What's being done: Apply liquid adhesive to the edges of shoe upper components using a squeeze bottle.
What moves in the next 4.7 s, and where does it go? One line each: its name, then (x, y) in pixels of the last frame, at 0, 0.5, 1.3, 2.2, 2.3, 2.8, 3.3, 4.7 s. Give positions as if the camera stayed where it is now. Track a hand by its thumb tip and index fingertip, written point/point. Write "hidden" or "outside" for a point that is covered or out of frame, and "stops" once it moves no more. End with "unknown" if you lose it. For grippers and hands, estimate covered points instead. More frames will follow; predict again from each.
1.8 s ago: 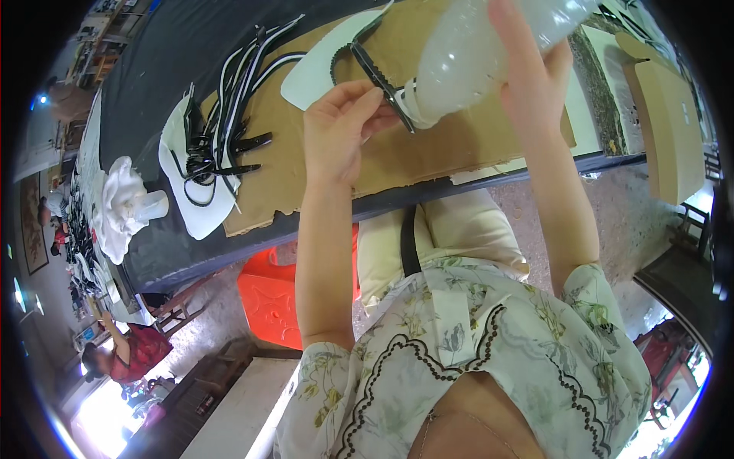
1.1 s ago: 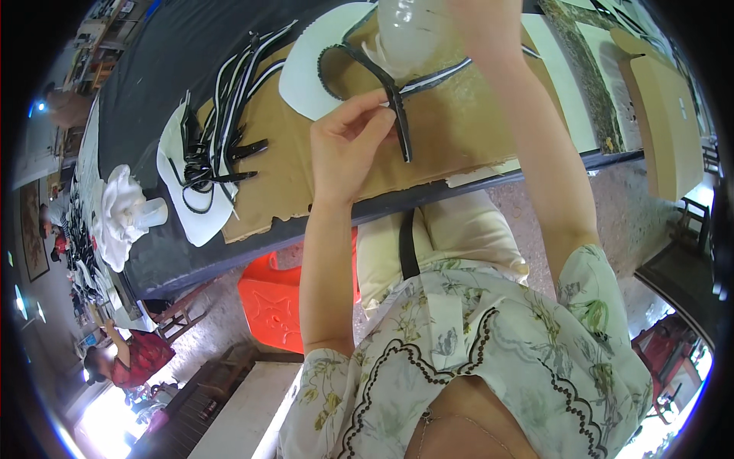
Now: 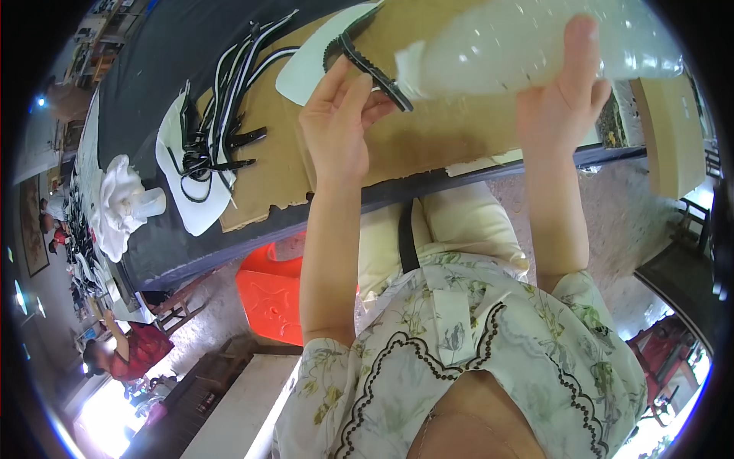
translucent plastic glue bottle: (533, 44) (481, 41) (591, 70) (544, 83) (540, 68) (558, 84) (563, 83) (599, 67)
white shoe upper with black straps: (312, 63) (316, 62) (322, 74) hidden hidden outside stops
left hand: (365, 80)/(353, 56) (372, 78)/(361, 51) (312, 133)/(289, 95) unknown
right hand: (570, 32)/(564, 23) outside (632, 65)/(606, 46) (585, 82)/(542, 62) (582, 69)/(539, 49) (604, 87)/(562, 66) (601, 82)/(571, 61) (636, 60)/(598, 34)

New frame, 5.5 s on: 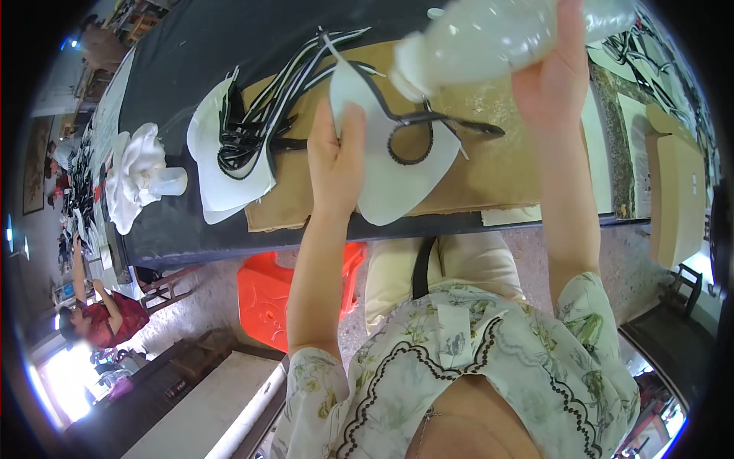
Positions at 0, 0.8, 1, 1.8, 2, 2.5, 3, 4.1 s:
translucent plastic glue bottle: (505, 34) (562, 45) (565, 33) (467, 119) (456, 114) (462, 118) (495, 23) (530, 74)
white shoe upper with black straps: (381, 155) (412, 162) (414, 161) (347, 111) (346, 108) (360, 81) (348, 83) (347, 48)
left hand: (360, 108)/(360, 94) (390, 113)/(395, 93) (404, 118)/(407, 97) (354, 51)/(360, 45) (331, 46)/(335, 45) (397, 108)/(399, 104) (424, 128)/(406, 88) (401, 95)/(384, 56)
right hand: outside (622, 36)/(610, 8) unknown

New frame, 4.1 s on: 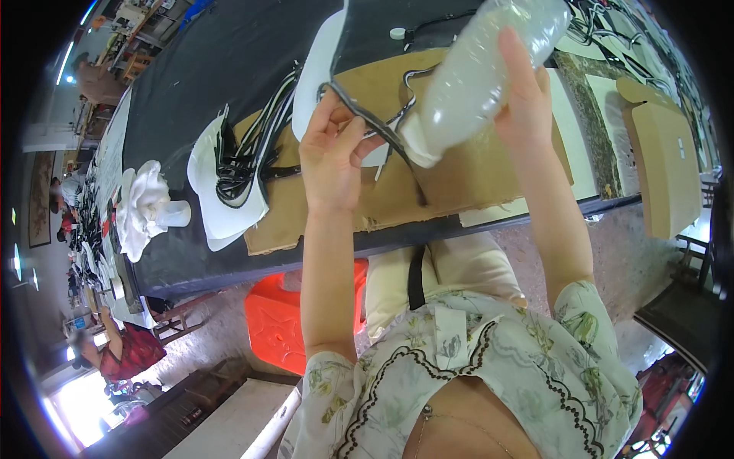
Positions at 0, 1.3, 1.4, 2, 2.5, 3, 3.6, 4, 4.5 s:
translucent plastic glue bottle: (482, 75) (459, 39) (461, 47) (511, 69) (541, 82) (521, 44) (574, 117) (471, 118) (536, 119)
white shoe upper with black straps: (315, 80) (339, 91) (332, 95) (334, 92) (327, 96) (362, 120) (325, 155) (321, 155) (319, 163)
left hand: (364, 117)/(347, 84) (391, 126)/(386, 103) (389, 126)/(383, 101) (379, 116)/(372, 93) (373, 117)/(364, 92) (352, 77)/(348, 64) (369, 190)/(353, 157) (349, 192)/(339, 164) (379, 187)/(361, 158)
right hand: (519, 36)/(499, 33) outside outside (515, 56)/(520, 45) (529, 68)/(536, 47) (567, 19)/(559, 26) (598, 95)/(566, 84) (470, 97)/(446, 96) (509, 101)/(501, 90)

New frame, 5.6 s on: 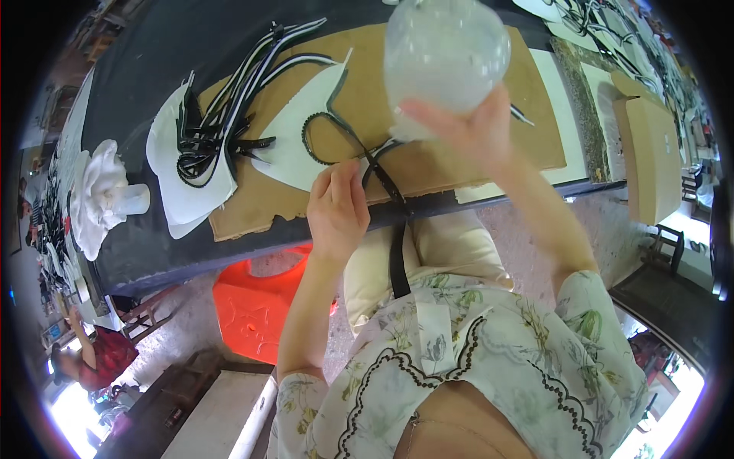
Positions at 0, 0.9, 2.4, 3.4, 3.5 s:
translucent plastic glue bottle: (445, 57) (575, 71) (493, 85) (413, 80) (434, 57)
white shoe upper with black straps: (292, 138) (296, 128) (287, 130) (311, 143) (313, 142)
left hand: (352, 176)/(354, 165) (348, 181)/(343, 166) (350, 144)/(359, 137) (310, 122)/(302, 114) (310, 124)/(303, 116)
right hand: (395, 114)/(418, 50) (547, 75)/(567, 54) (489, 72)/(500, 57) (385, 126)/(426, 73) (416, 97)/(450, 56)

